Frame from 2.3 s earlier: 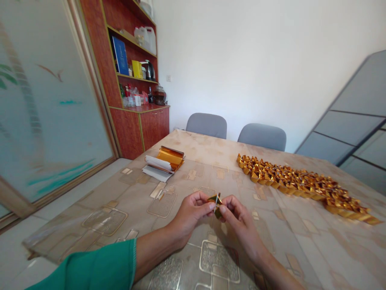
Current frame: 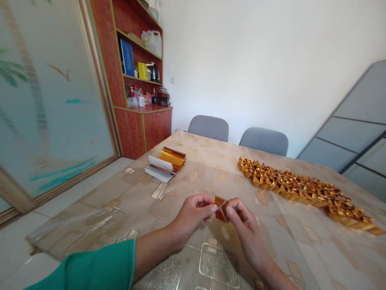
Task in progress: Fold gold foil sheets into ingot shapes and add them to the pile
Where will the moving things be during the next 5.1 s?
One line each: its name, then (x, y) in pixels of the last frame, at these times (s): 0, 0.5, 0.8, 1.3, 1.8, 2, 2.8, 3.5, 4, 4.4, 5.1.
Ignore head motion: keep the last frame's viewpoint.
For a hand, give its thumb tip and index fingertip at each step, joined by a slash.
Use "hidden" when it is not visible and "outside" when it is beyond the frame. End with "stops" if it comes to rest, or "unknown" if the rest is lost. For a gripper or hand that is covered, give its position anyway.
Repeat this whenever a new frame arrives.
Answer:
folded gold foil ingot: (221, 209) (225, 221) (226, 221) (226, 225) (226, 225) (223, 221) (220, 221) (218, 220) (217, 223) (217, 211) (221, 207)
left hand: (220, 208)/(214, 209) (226, 219)/(219, 220) (224, 221)/(216, 220) (224, 223)/(219, 220) (221, 221)/(214, 218) (219, 217)/(218, 208) (224, 219)/(219, 207) (222, 215)/(218, 209) (217, 225)/(222, 212) (216, 208)/(218, 203) (221, 215)/(219, 200)
right hand: (228, 206)/(225, 216) (229, 209)/(224, 220) (227, 212)/(222, 221) (232, 217)/(226, 226) (231, 217)/(226, 223) (229, 214)/(223, 220) (226, 217)/(227, 221) (224, 222)/(219, 219) (225, 225)/(219, 219) (225, 217)/(221, 212) (220, 216)/(221, 216)

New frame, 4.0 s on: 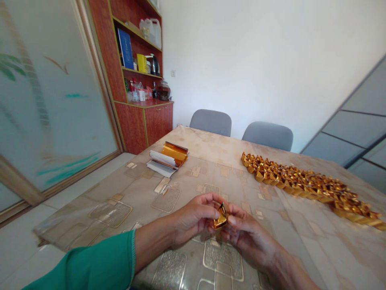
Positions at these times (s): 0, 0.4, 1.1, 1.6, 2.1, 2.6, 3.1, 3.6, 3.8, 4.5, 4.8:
folded gold foil ingot: (221, 217) (221, 206) (225, 202) (223, 219) (223, 218) (221, 217) (223, 211) (218, 216) (217, 215) (224, 213) (220, 202)
left hand: (221, 220)/(226, 207) (220, 203)/(222, 197) (225, 210)/(223, 194) (227, 215)/(224, 205) (225, 211)/(223, 201) (224, 210)/(222, 204) (223, 208)/(224, 202) (226, 208)/(224, 207) (225, 208)/(222, 208) (222, 211)/(224, 207) (220, 203)/(217, 195)
right hand: (229, 220)/(223, 214) (229, 212)/(225, 206) (224, 211)/(225, 211) (227, 212)/(219, 212) (228, 215)/(222, 216) (227, 215)/(221, 213) (230, 213)/(223, 210) (226, 215)/(220, 215) (226, 215)/(220, 217) (230, 210)/(224, 211) (232, 205)/(227, 194)

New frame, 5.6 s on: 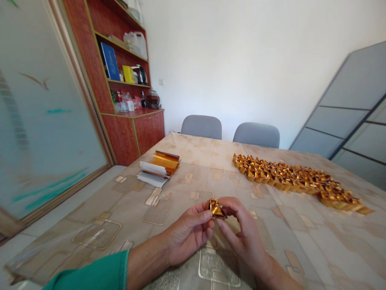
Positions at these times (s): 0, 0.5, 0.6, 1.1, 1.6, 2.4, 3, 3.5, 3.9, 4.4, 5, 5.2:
folded gold foil ingot: (216, 209) (214, 210) (214, 209) (216, 211) (255, 188) (314, 193) hidden hidden hidden hidden hidden hidden
gold foil sheet with white back: (164, 163) (164, 163) (164, 163) (164, 163) (164, 163) (164, 163) (164, 163) (162, 164) (161, 163) (169, 172) (205, 204) (209, 194)
left hand: (214, 215)/(214, 207) (215, 216)/(214, 211) (214, 215)/(214, 211) (215, 214)/(214, 211) (206, 211)/(207, 204) (207, 207)/(206, 201) (155, 162)/(163, 157) (147, 172)/(150, 175) (145, 169)/(147, 169) (152, 163)/(155, 166) (194, 197)/(194, 205) (201, 203)/(200, 195)
right hand: (219, 220)/(216, 209) (217, 223)/(208, 210) (216, 223)/(208, 210) (217, 221)/(212, 208) (256, 193)/(253, 189) (319, 196)/(316, 199) (248, 185)/(244, 186) (228, 201)/(224, 204) (229, 201)/(225, 204) (230, 195)/(227, 194) (224, 197)/(223, 199) (231, 192)/(230, 194)

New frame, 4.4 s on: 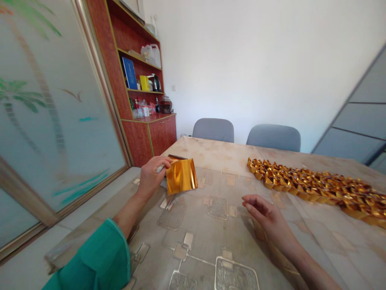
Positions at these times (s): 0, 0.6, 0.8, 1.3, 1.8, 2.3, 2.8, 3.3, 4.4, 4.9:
gold foil sheet with white back: (182, 176) (219, 211) (224, 201) (235, 234) (234, 221) (232, 223) (231, 222) (230, 222) (224, 217) (225, 218)
left hand: (166, 167)/(169, 170) (208, 203)/(209, 212) (215, 210)/(215, 202) (216, 248)/(222, 247) (215, 221)/(224, 207) (215, 219)/(221, 212) (214, 218)/(220, 209) (212, 217)/(219, 208) (233, 268)/(235, 231) (215, 238)/(221, 231)
right hand: (246, 203)/(243, 201) (240, 206)/(238, 208) (247, 200)/(246, 202) (266, 249)/(252, 251) (249, 221)/(254, 234) (248, 220)/(256, 232) (247, 223)/(253, 229) (249, 223)/(249, 217) (235, 225)/(235, 223) (242, 227)/(236, 226)

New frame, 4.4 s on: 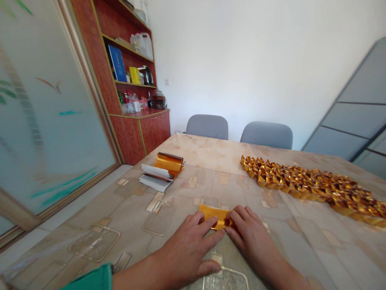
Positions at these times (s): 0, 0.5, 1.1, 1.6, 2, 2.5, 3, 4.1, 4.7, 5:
gold foil sheet with white back: (215, 217) (217, 219) (218, 218) (223, 216) (220, 221) (222, 229) (222, 228) (223, 228) (223, 225) (220, 227)
left hand: (222, 274)/(226, 233) (205, 242)/(211, 234) (208, 223)/(204, 227) (216, 223)/(213, 225) (208, 228)/(204, 230) (208, 241)/(205, 247) (204, 230)/(205, 233) (206, 222)/(202, 221) (217, 234)/(214, 238) (216, 253)/(224, 246)
right hand: (227, 226)/(227, 224) (234, 228)/(228, 227) (230, 232)/(229, 232) (233, 227)/(231, 229) (240, 231)/(236, 238) (226, 241)/(226, 246) (215, 241)/(221, 245) (227, 234)/(224, 239) (226, 235)/(221, 236) (225, 234)/(221, 234)

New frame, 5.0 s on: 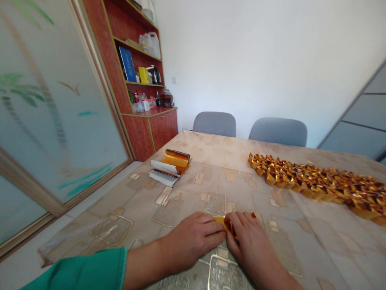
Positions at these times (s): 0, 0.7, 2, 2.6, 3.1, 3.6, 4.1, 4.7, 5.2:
gold foil sheet with white back: (226, 222) (228, 225) (236, 228) (234, 224) (232, 211) (223, 197) (228, 240) (215, 237) (223, 225)
left hand: (221, 247)/(229, 241) (220, 232)/(217, 230) (214, 211)/(215, 220) (217, 209)/(216, 211) (215, 208)/(211, 204) (212, 204)/(209, 199) (213, 211)/(216, 224) (214, 208)/(226, 213) (214, 248)/(213, 244)
right hand: (231, 229)/(226, 229) (234, 230)/(227, 227) (240, 219)/(232, 208) (252, 205)/(233, 209) (265, 202)/(235, 207) (255, 232)/(242, 192) (232, 242)/(225, 241) (227, 250)/(213, 249) (226, 244)/(222, 243)

